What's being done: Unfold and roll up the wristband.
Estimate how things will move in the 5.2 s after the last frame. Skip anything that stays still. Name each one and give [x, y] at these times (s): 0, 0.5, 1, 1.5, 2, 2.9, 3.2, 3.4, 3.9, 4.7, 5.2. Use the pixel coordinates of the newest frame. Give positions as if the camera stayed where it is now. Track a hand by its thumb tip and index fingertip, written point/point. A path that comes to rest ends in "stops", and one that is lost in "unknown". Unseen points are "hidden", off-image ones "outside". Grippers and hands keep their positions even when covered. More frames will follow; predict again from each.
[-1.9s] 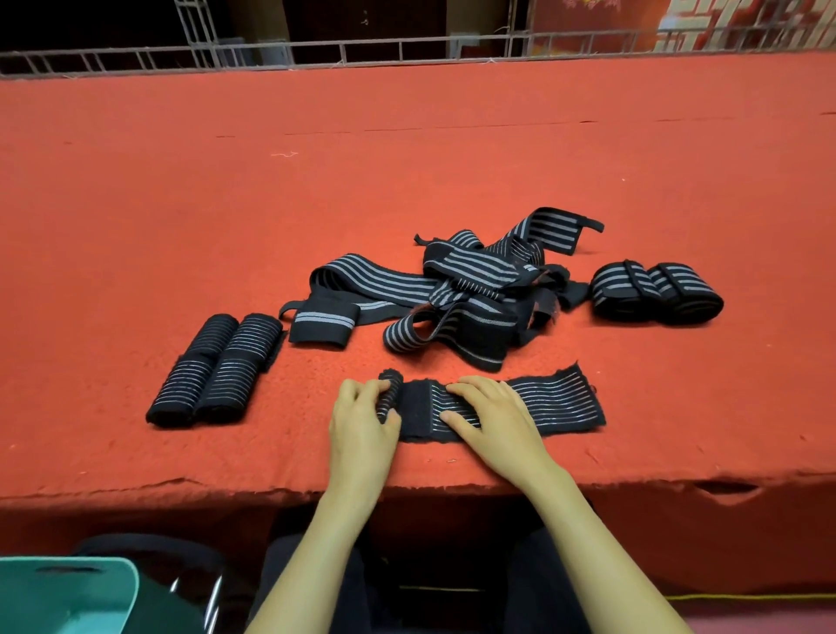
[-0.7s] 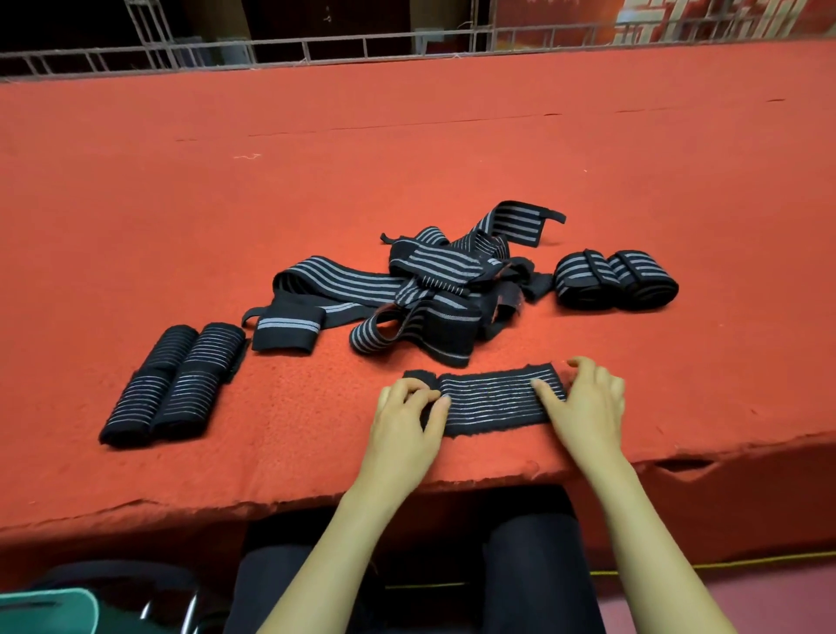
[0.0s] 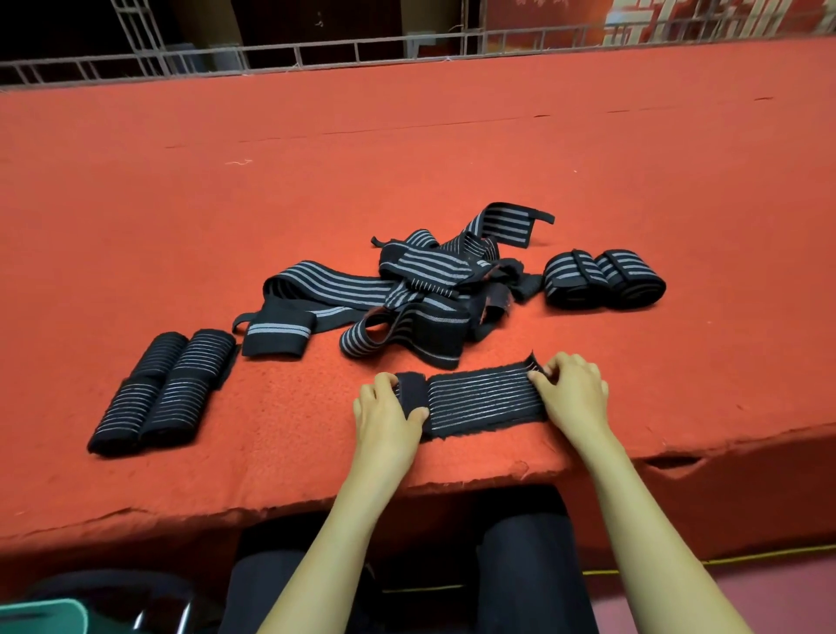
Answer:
black wristband with thin stripes: [473, 400] [483, 398] [487, 396] [461, 402] [406, 410] [453, 405] [451, 403] [419, 384] [404, 392] [207, 344] [169, 343]
left hand: [419, 403]/[394, 377] [437, 400]/[426, 373] [462, 401]/[454, 371] [439, 405]/[424, 371] [406, 407]/[396, 392] [463, 407]/[457, 394] [449, 411]/[421, 365] [407, 409]/[402, 354] [399, 408]/[392, 357] [193, 353]/[191, 338] [151, 344]/[146, 343]
right hand: [533, 371]/[546, 380] [539, 379]/[551, 386] [538, 378]/[550, 384] [495, 386]/[507, 383] [422, 399]/[429, 379] [475, 376]/[469, 379] [456, 395]/[453, 351] [429, 405]/[421, 342] [413, 403]/[398, 346] [208, 341]/[228, 316] [169, 336]/[192, 323]

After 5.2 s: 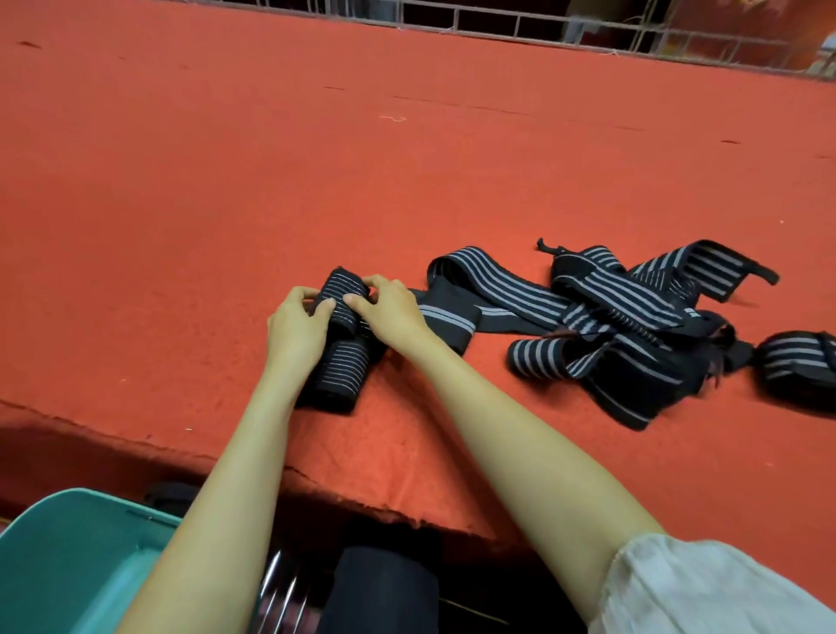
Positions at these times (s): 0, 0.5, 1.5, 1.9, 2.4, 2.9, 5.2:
black wristband with wide gray stripes: [617, 292] [617, 292] [634, 297] [621, 285] [620, 286] [614, 304] [564, 460]
left hand: [328, 297]/[319, 293] [409, 306]/[405, 291] [641, 307]/[633, 290] [682, 345]/[694, 312] [597, 258]/[608, 264] [604, 262]/[606, 266] [427, 435]/[410, 399]
right hand: [344, 293]/[359, 283] [441, 317]/[439, 296] [660, 330]/[683, 296] [691, 343]/[688, 306] [663, 340]/[662, 322] [645, 257]/[645, 277] [580, 438]/[586, 428]

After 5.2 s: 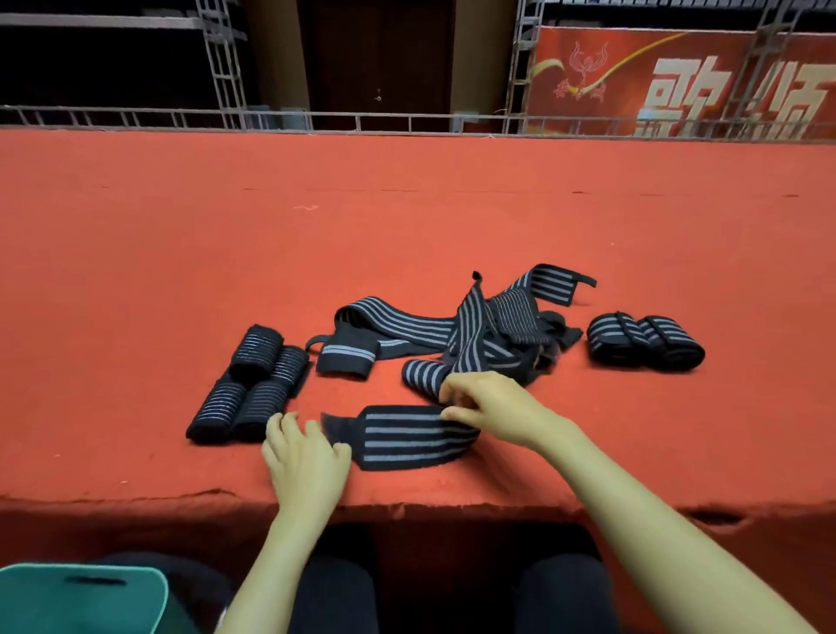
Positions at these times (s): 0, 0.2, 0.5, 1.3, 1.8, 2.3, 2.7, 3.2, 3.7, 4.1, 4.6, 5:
black wristband with wide gray stripes: [438, 433] [445, 433] [441, 414] [489, 382] [489, 430] [493, 442] [492, 444] [499, 450] stops
gray-striped wristband with black patch: [486, 362] [486, 362] [486, 362] [486, 362] [486, 362] [486, 362] [486, 362] [471, 374] [432, 360] [424, 378] [426, 375] [413, 371]
right hand: [440, 410]/[443, 402] [438, 413]/[440, 407] [491, 349]/[461, 337] [551, 324]/[559, 292] [546, 417]/[549, 400] [526, 452]/[536, 424] [527, 433]/[529, 411] [519, 371]/[506, 346] [492, 356]/[489, 328] [537, 332]/[533, 331] [524, 347]/[521, 335] [521, 354]/[503, 343]

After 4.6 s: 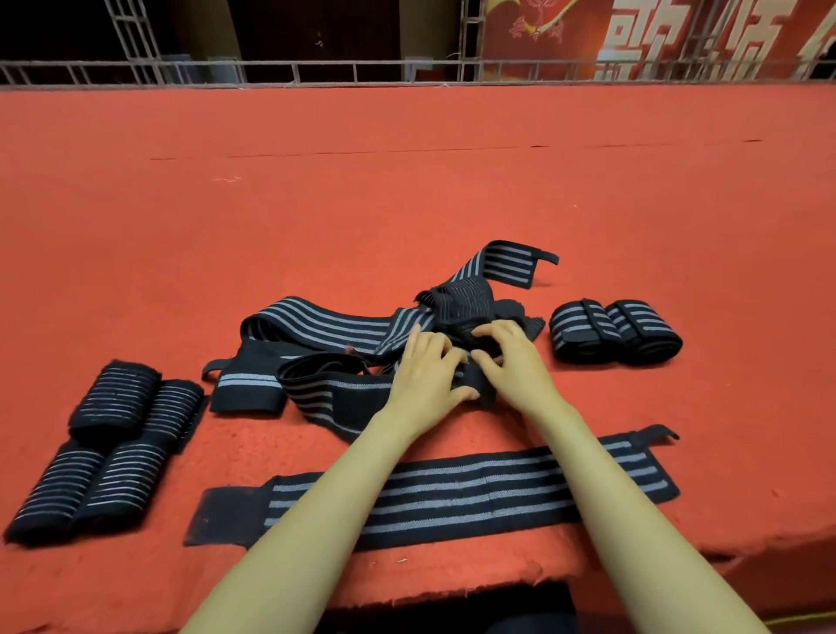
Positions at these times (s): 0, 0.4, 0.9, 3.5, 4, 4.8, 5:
gray-striped wristband with black patch: [359, 396] [337, 399] [303, 421] [402, 558] [413, 533] [451, 540] [458, 540]
left hand: [477, 387]/[464, 352] [429, 401]/[427, 399] [298, 401]/[301, 396] [277, 393]/[263, 394] [282, 392]/[263, 381] [268, 494]/[248, 468] [255, 498]/[231, 473]
right hand: [476, 352]/[473, 336] [474, 359]/[453, 346] [427, 366]/[424, 355] [572, 423]/[552, 414] [589, 333]/[587, 331] [456, 466]/[460, 444] [366, 543]/[370, 457]

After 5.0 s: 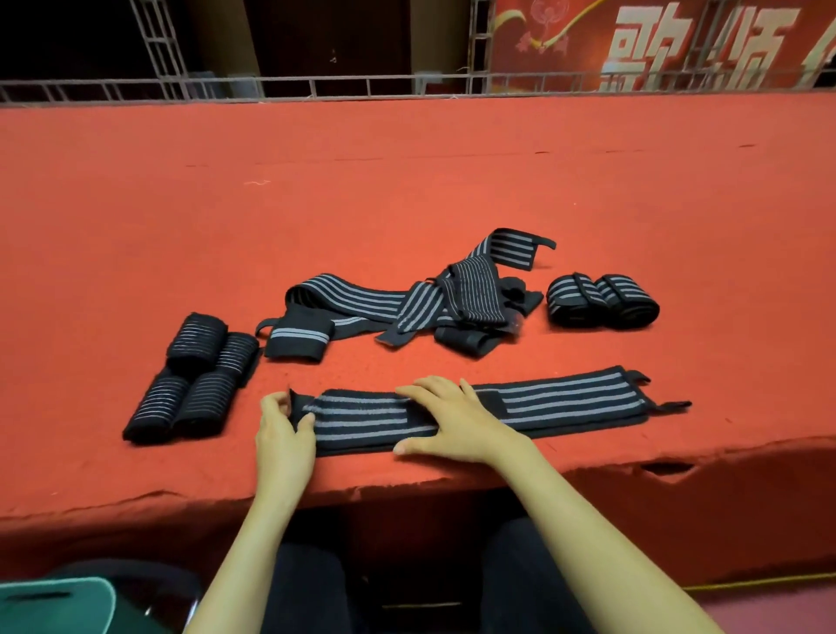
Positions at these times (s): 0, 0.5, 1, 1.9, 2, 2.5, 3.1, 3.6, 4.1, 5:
black wristband with wide gray stripes: [470, 438] [470, 438] [470, 438] [470, 438] [470, 438] [473, 430] [497, 425] [498, 423] [499, 424] [465, 425]
gray-striped wristband with black patch: [468, 409] [464, 411] [465, 410] [462, 411] [460, 410] [472, 410] [488, 410] [488, 409] [490, 409] [461, 415]
left hand: [307, 416]/[288, 397] [298, 418]/[282, 398] [306, 419]/[275, 394] [289, 408]/[268, 408] [285, 407]/[272, 398] [324, 416]/[328, 403] [360, 433]/[375, 412] [360, 416]/[351, 406] [366, 417]/[365, 411] [328, 448]/[341, 402]
right hand: [396, 447]/[397, 390] [382, 455]/[382, 407] [375, 444]/[387, 410] [321, 436]/[317, 401] [322, 435]/[317, 400] [347, 442]/[347, 409] [398, 430]/[397, 394] [398, 430]/[396, 393] [396, 435]/[393, 396] [345, 451]/[347, 405]

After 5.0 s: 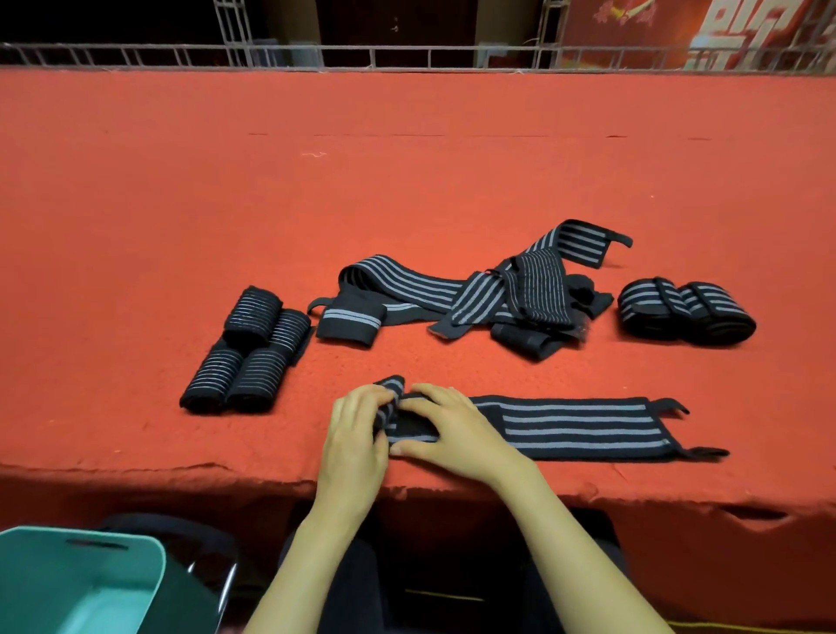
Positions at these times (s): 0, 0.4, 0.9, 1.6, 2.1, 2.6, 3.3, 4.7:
black wristband with wide gray stripes: [526, 439] [533, 437] [540, 434] [554, 428] [515, 429] [452, 422] [445, 420] [443, 416]
gray-striped wristband with black patch: [516, 424] [526, 425] [532, 424] [547, 423] [507, 424] [448, 418] [441, 416] [442, 413]
left hand: [373, 440]/[391, 395] [406, 424]/[412, 409] [430, 420]/[409, 391] [486, 423]/[464, 383] [444, 420]/[428, 378] [401, 422]/[396, 375] [436, 420]/[407, 387] [447, 423]/[411, 392]
right hand: [390, 446]/[395, 397] [463, 458]/[458, 399] [461, 457]/[469, 387] [507, 459]/[512, 393] [458, 462]/[466, 395] [420, 455]/[423, 394] [446, 457]/[449, 397] [478, 448]/[471, 393]

